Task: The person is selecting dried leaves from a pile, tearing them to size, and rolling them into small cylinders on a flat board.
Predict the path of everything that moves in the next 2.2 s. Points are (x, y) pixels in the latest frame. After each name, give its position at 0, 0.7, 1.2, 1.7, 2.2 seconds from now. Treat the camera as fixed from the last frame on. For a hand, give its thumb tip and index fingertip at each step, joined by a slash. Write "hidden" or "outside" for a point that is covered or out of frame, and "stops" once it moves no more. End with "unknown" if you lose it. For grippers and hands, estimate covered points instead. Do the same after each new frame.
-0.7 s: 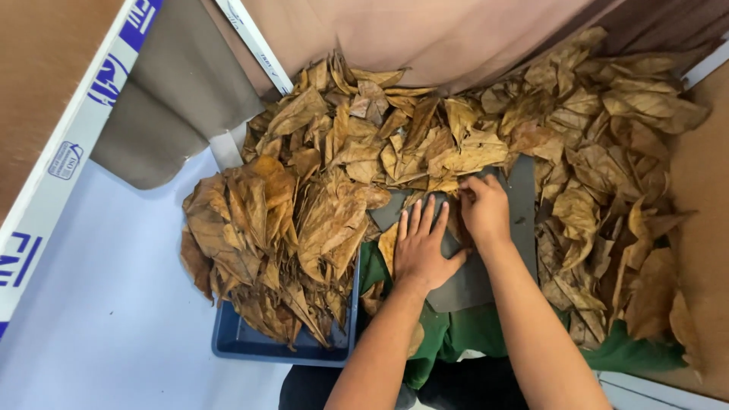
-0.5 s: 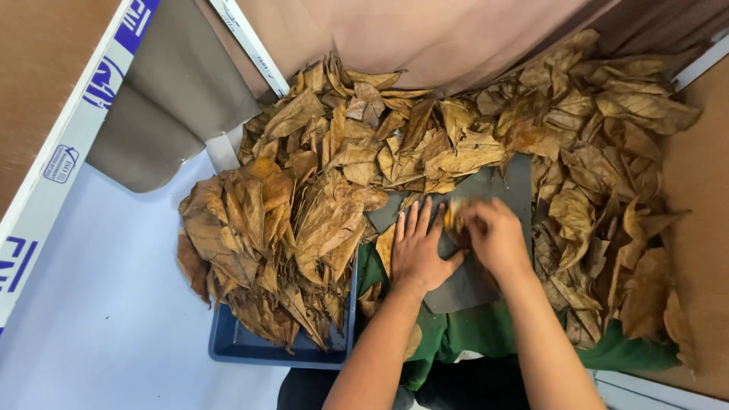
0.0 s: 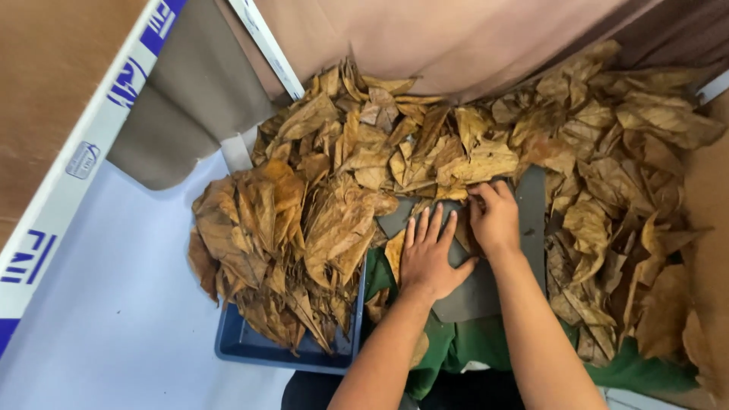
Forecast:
rolled bundle of dried leaves: (466, 231) (513, 258) stops
left hand: (479, 261)/(456, 214) (480, 261)/(470, 238) (490, 253)/(476, 226) (477, 246)/(486, 236) (477, 240)/(477, 226)
right hand: (474, 200)/(472, 194) (510, 231)/(512, 221) (511, 228)/(513, 217) stops

